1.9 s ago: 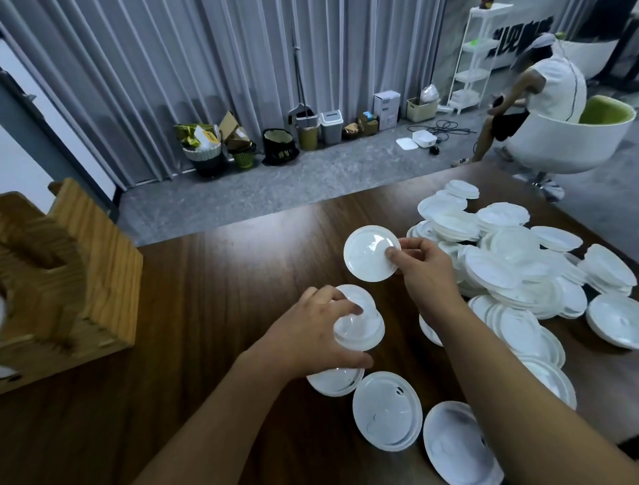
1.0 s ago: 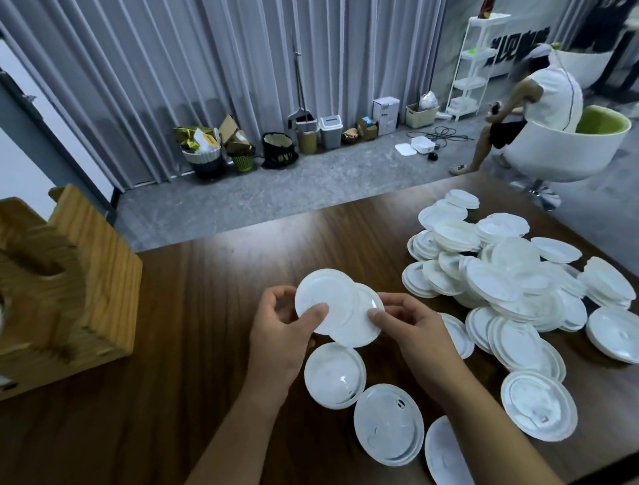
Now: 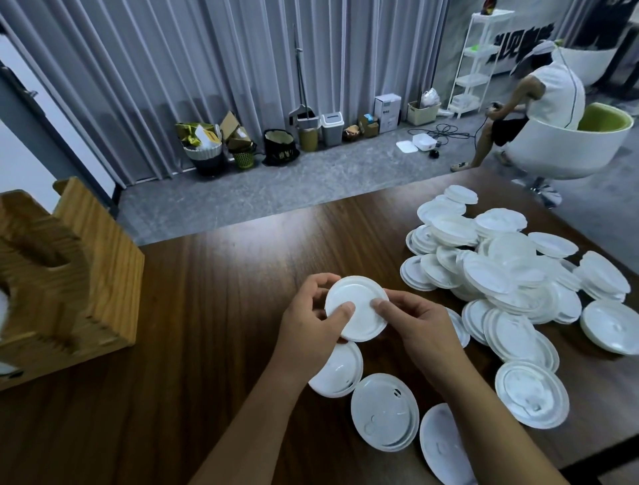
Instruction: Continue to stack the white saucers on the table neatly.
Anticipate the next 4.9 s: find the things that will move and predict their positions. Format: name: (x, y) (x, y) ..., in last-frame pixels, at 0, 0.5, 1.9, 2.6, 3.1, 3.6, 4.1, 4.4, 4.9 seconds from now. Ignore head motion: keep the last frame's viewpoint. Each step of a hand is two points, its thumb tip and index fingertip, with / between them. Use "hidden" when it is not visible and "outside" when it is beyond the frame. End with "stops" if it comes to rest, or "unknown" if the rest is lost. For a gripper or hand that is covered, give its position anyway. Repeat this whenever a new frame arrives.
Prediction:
stack of white saucers: (356, 308) (353, 306) (383, 279) (379, 287) (362, 282) (357, 299) (355, 296) (368, 288) (374, 284)
white saucer: hidden hidden (324, 284) (298, 296) (345, 302) (356, 301) (356, 298) hidden hidden
white saucer: hidden hidden hidden hidden (296, 264) (296, 264) (296, 264) (304, 271) (316, 266)
left hand: (351, 301)/(340, 279) (344, 298)/(323, 288) (310, 270)/(307, 259) (285, 274)/(289, 263) (337, 276)/(336, 272) (349, 271)/(350, 261) (345, 273)/(345, 269) (300, 264)/(301, 258) (306, 260)/(298, 266)
right hand: (375, 297)/(372, 289) (387, 283)/(366, 293) (399, 280)/(407, 270) (395, 288)/(402, 277) (381, 280)/(373, 274) (380, 283)/(369, 276) (378, 290)/(371, 280) (387, 289)/(388, 276) (391, 287)/(397, 274)

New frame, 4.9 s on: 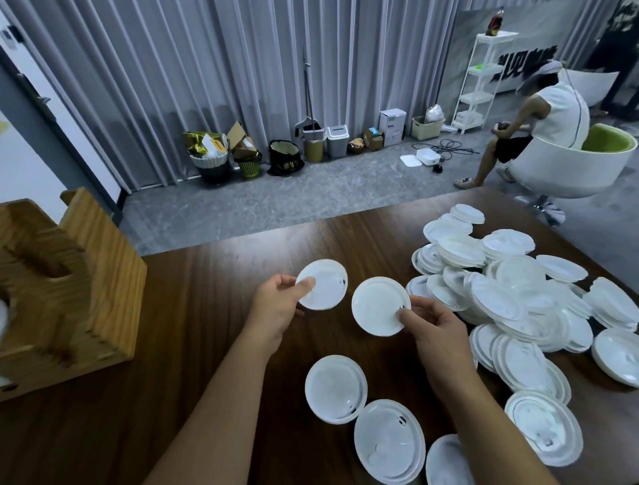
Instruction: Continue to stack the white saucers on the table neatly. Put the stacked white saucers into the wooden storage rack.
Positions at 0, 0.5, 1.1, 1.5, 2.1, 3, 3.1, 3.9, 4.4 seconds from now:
stack of white saucers: (380, 306) (347, 312) (288, 348) (158, 341) outside outside outside outside hidden
white saucer: (321, 284) (346, 312) hidden hidden hidden hidden hidden hidden hidden
left hand: (311, 277)/(303, 283) (333, 298)/(318, 303) (289, 315)/(277, 313) (144, 333)/(139, 315) outside outside outside (153, 309)/(160, 335) (338, 384)/(321, 359)
right hand: (398, 309)/(404, 295) (383, 297)/(362, 299) (325, 320)/(314, 314) (219, 321)/(224, 316) outside outside outside (266, 280)/(261, 307) (375, 331)/(373, 354)

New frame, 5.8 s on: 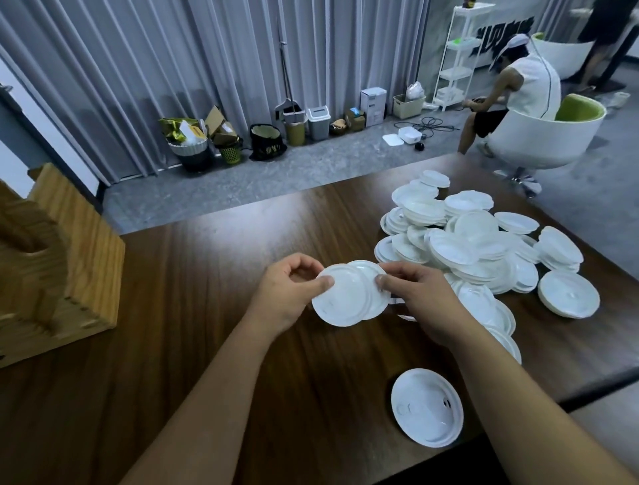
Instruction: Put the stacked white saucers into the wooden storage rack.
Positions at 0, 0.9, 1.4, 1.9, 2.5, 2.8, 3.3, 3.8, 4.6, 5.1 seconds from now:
white saucer: (367, 289) (375, 299) (392, 275) (378, 283) (283, 289) (237, 289) (145, 310) (88, 324) outside outside
white saucer: (340, 295) (371, 298) hidden hidden hidden hidden hidden hidden hidden hidden
white saucer: (426, 407) (426, 407) (426, 407) (338, 307) (290, 289) hidden hidden hidden hidden hidden
left hand: (333, 280)/(324, 275) (368, 273)/(353, 274) (417, 374)/(391, 352) (331, 298)/(327, 289) (270, 268)/(261, 265) (228, 273)/(214, 263) (145, 306)/(132, 279) (59, 301)/(74, 284) outside outside
right hand: (377, 276)/(371, 270) (386, 308)/(378, 278) (409, 277)/(411, 259) (394, 284)/(392, 266) (304, 274)/(296, 275) (263, 300)/(257, 275) (174, 298)/(180, 283) (130, 308)/(128, 296) outside outside

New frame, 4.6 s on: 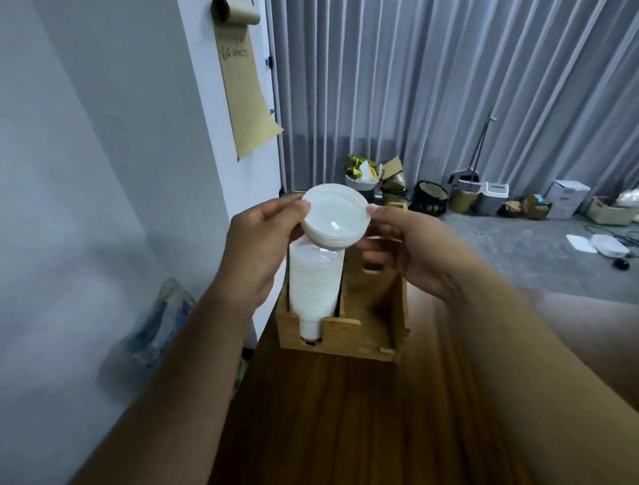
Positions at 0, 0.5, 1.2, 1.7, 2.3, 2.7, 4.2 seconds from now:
white saucer: (335, 215) (317, 231) (316, 239) (315, 237) (319, 238) (319, 238) hidden
left hand: (302, 204)/(304, 195) (294, 223)/(291, 218) (295, 233)/(289, 230) (286, 231)/(288, 230) (279, 254)/(281, 255) (401, 303)/(405, 311) outside
right hand: (367, 210)/(356, 217) (342, 230)/(342, 238) (343, 235)/(335, 236) (338, 234)/(332, 239) (390, 244)/(376, 255) (532, 318)/(509, 328) outside

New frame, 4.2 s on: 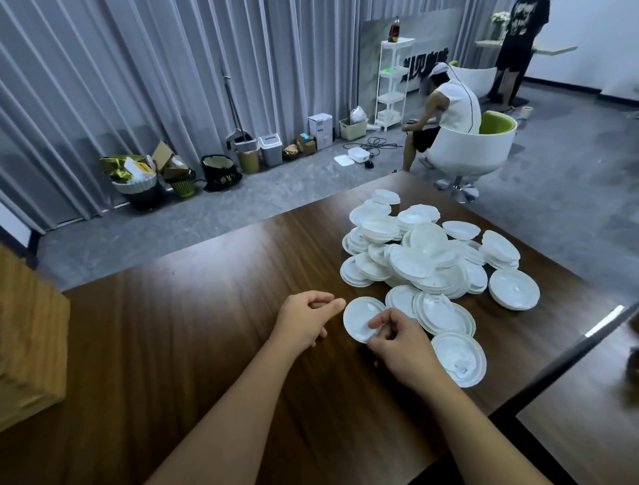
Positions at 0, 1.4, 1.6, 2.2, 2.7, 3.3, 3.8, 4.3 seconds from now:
small white saucer: (364, 319) (285, 291) (284, 291) (302, 294) (284, 285) (273, 279) (279, 281) (284, 284)
small white saucer: hidden (346, 276) (334, 286) (307, 302) hidden hidden hidden hidden
small nested white saucers: hidden hidden (352, 266) (352, 266) (352, 266) (326, 285) (338, 282) (318, 283)
left hand: (340, 298)/(333, 298) (282, 300)/(282, 285) (280, 300)/(281, 283) (300, 301)/(296, 285) (280, 296)/(279, 283) (269, 291)/(265, 277) (276, 292)/(270, 279) (287, 290)/(278, 282)
right hand: (372, 344)/(371, 332) (343, 284)/(350, 295) (337, 296)/(346, 300) (319, 293)/(328, 302) (324, 279)/(340, 268) (306, 300)/(338, 258) (340, 280)/(334, 264) (322, 269)/(327, 271)

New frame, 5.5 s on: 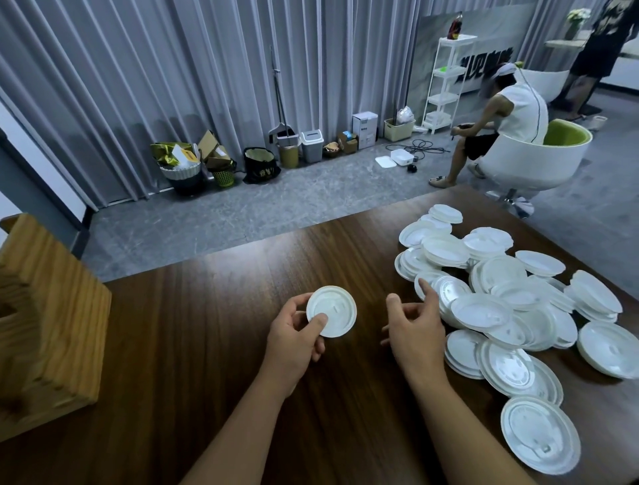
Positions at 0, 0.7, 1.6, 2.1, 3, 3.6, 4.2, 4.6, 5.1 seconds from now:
small white saucer: (332, 311) (326, 309) (328, 307) (339, 313) (331, 310) (307, 300) (305, 319) (274, 341) (248, 359)
small white saucer: (428, 286) (376, 301) (364, 307) (339, 313) hidden hidden hidden hidden hidden
small nested white saucers: hidden (446, 300) (446, 300) (446, 300) (446, 300) (367, 311) (341, 311) (298, 339) (236, 366)
left hand: (323, 316)/(316, 298) (318, 314)/(311, 298) (323, 310)/(312, 292) (327, 312)/(323, 299) (323, 314)/(317, 298) (301, 307)/(291, 291) (297, 324)/(285, 302) (270, 334)/(266, 325) (219, 364)/(230, 347)
right hand: (393, 293)/(418, 276) (380, 312)/(387, 325) (376, 297)/(385, 303) (351, 309)/(364, 324) (391, 309)/(431, 287) (349, 328)/(370, 286) (343, 315)/(341, 301) (310, 323)/(310, 320) (256, 336)/(265, 338)

